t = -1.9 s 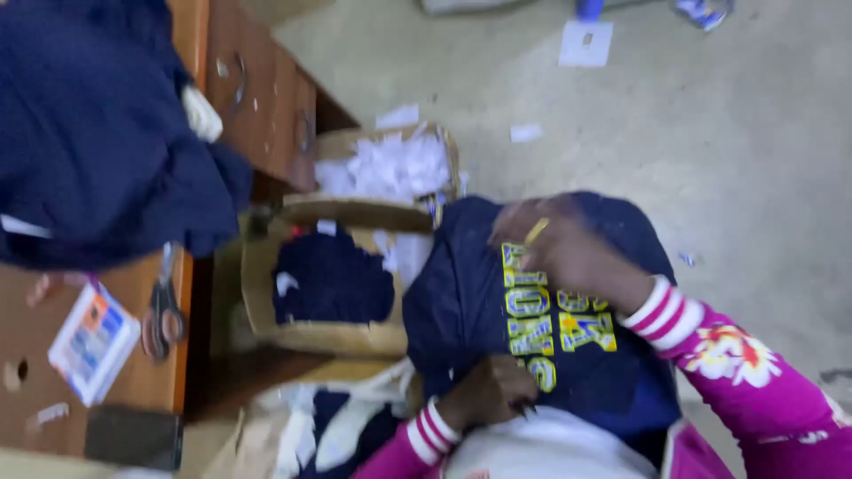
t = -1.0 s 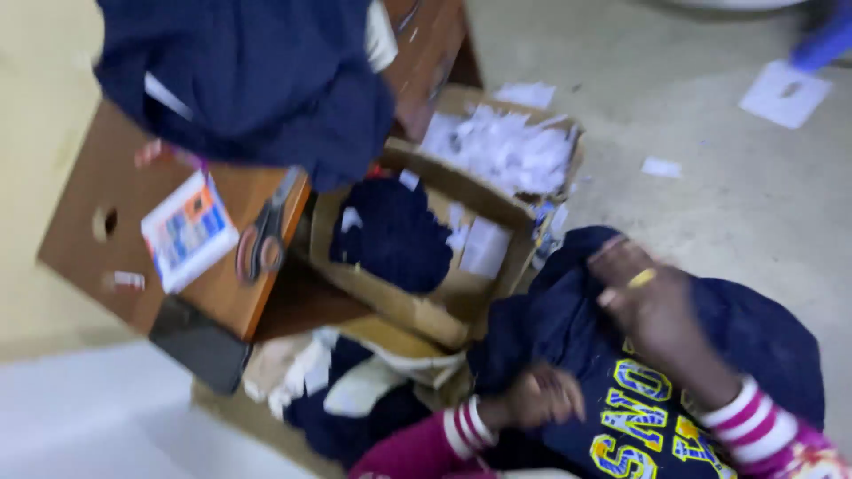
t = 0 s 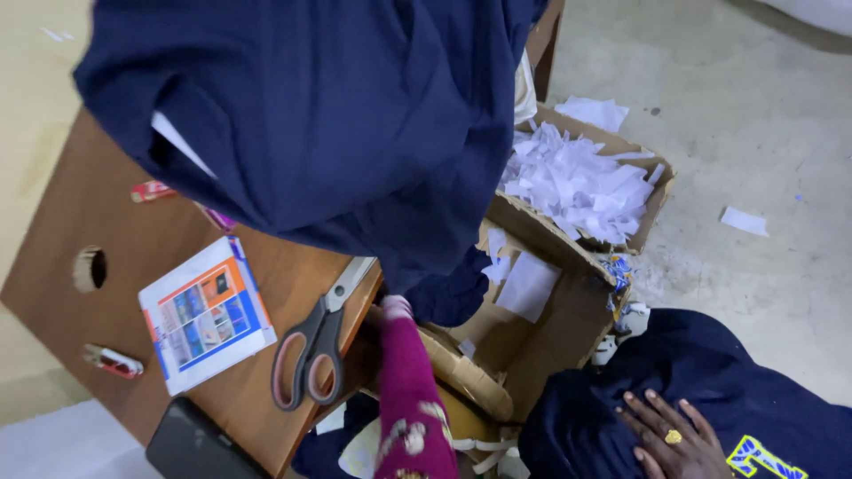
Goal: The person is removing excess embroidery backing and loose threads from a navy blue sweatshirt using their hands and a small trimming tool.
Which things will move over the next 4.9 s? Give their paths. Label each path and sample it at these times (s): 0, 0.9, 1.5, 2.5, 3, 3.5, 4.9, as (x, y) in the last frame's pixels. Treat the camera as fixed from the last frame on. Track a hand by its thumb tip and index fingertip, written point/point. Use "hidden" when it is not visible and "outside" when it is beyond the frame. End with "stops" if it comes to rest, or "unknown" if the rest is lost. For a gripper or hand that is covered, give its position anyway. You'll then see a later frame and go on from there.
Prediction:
navy sweatshirt piece with yellow lettering: (446, 289) outside outside outside outside outside outside
navy sweatshirt piece with yellow lettering: (686, 406) outside outside hidden hidden hidden hidden
left hand: (423, 275)/(423, 272) outside outside outside outside outside outside
right hand: (636, 450)/(624, 414) outside outside outside outside outside outside

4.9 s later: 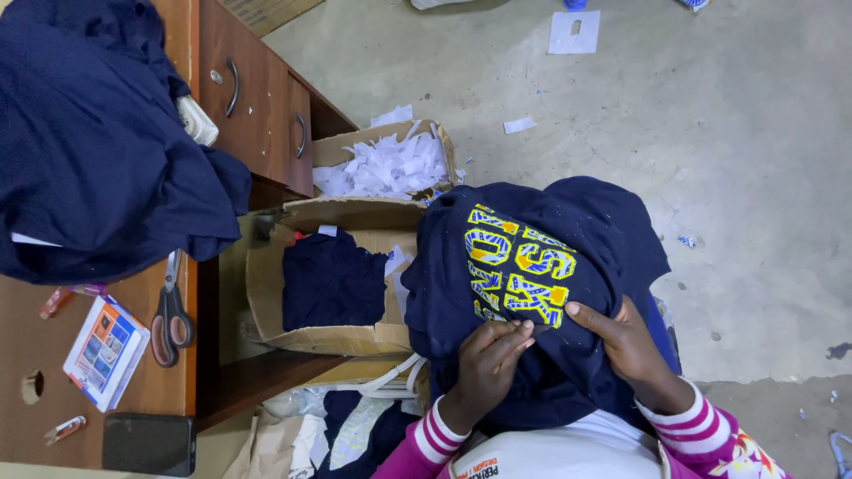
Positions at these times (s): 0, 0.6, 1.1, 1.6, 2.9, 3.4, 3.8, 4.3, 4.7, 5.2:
navy sweatshirt piece with yellow lettering: (532, 290) (533, 286) (531, 285) (531, 286) (527, 307) (526, 298) stops
small purple thread snips: (530, 333) (531, 341) (539, 334) (540, 335) (505, 365) (516, 363) (507, 361) (523, 358) (533, 355) (508, 341)
left hand: (531, 340)/(532, 325) (540, 349)/(530, 321) (543, 346)/(532, 322) (541, 346)/(536, 324) (518, 370)/(505, 345) (527, 365)/(520, 340) (521, 363)/(512, 339) (531, 367)/(526, 343) (534, 364)/(539, 350) (514, 351)/(504, 327)
right hand: (570, 309)/(553, 294) (574, 314)/(560, 304) (559, 320)/(542, 292) (559, 322)/(545, 299) (561, 361)/(549, 354) (573, 307)/(553, 306) (583, 315)/(574, 319) (605, 335)/(580, 307) (599, 333)/(578, 305) (588, 319)/(575, 308)

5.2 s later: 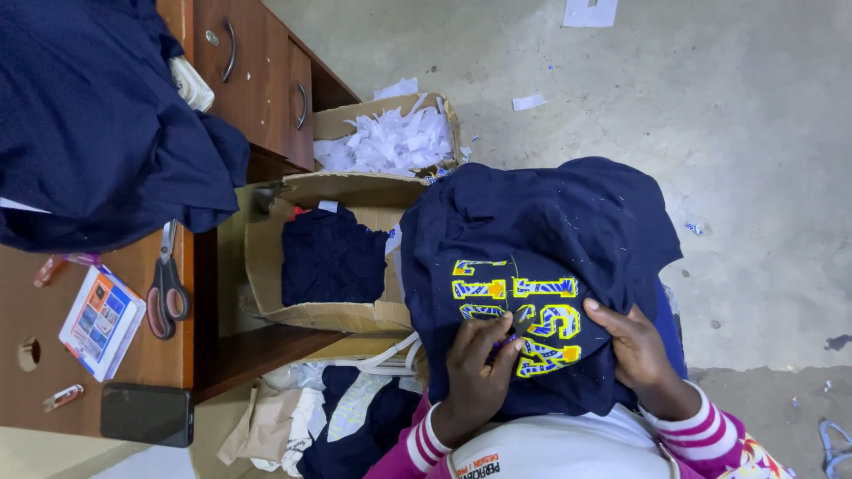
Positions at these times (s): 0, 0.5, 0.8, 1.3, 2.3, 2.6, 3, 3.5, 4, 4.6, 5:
small purple thread snips: (514, 333) (503, 331) (503, 329) (498, 330) (508, 332) (531, 341) (515, 320) (523, 322) stops
left hand: (520, 342)/(510, 318) (508, 337)/(498, 312) (508, 336)/(498, 313) (509, 333)/(499, 308) (517, 336)/(508, 310) (538, 343)/(540, 321) (516, 325)/(518, 300) (526, 321)/(534, 305) (526, 331)/(529, 308) stops
right hand: (594, 312)/(581, 299) (603, 334)/(569, 298) (604, 340)/(576, 296) (593, 359)/(566, 295) (576, 331)/(553, 303) (570, 283)/(570, 294) (579, 300)/(563, 304) (572, 309)/(558, 304) (578, 300)/(575, 326) (578, 299)/(597, 335) (574, 304)/(577, 325)

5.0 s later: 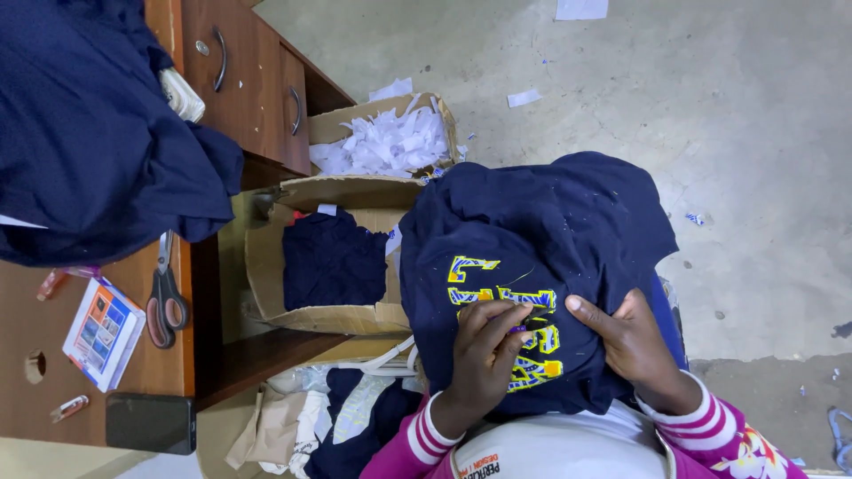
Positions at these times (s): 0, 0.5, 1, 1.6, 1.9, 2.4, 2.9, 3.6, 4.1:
right hand: (573, 303)/(576, 324) (574, 302)/(602, 337) (574, 307)/(617, 339) (572, 310)/(598, 345) (575, 311)/(608, 345) (572, 312)/(612, 348) (574, 311)/(599, 344) (575, 314)/(616, 350) (572, 314)/(571, 321)

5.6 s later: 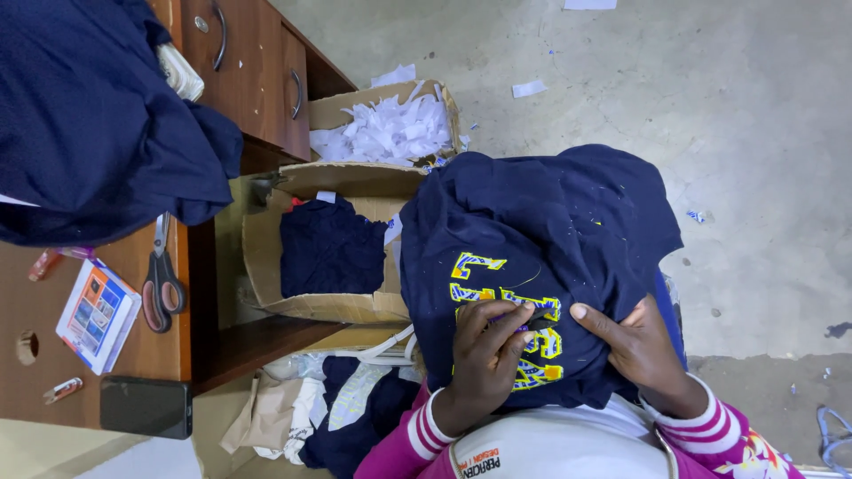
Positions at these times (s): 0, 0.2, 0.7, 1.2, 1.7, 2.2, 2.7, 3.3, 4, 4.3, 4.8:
small purple thread snips: (530, 323) (529, 325) (530, 324) (530, 326) (521, 325) (528, 326) (506, 321) (539, 335) (531, 330) stops
left hand: (529, 331)/(532, 305) (530, 332)/(533, 306) (529, 331)/(534, 307) (537, 335)/(538, 304) (525, 333)/(526, 305) (530, 331)/(534, 311) (522, 330)/(509, 298) (544, 353)/(541, 319) (534, 343)/(523, 313) stops
right hand: (574, 311)/(564, 279) (574, 313)/(564, 285) (573, 314)/(595, 339) (574, 317)/(605, 347) (573, 318)/(619, 348) (575, 321)/(626, 351) (565, 315)/(537, 299) (563, 334)/(549, 309) (574, 304)/(568, 334) (578, 305)/(569, 330) (578, 333)/(563, 301)

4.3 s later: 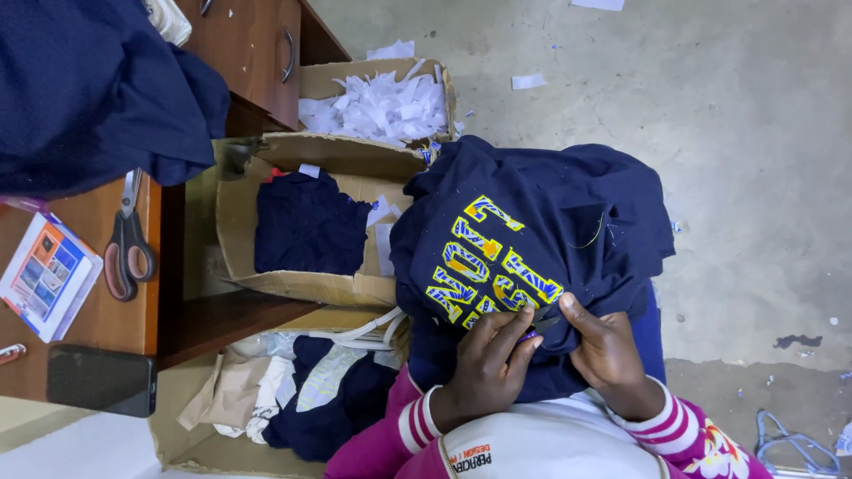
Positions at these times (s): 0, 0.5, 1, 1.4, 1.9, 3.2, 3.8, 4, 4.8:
right hand: (574, 302)/(562, 326) (573, 330)/(564, 297) (580, 334)/(563, 306) (575, 327)/(562, 305) (587, 338)/(565, 305) (578, 330)/(562, 305) (575, 329)/(559, 309) (579, 333)/(557, 309) (562, 323)/(559, 329)

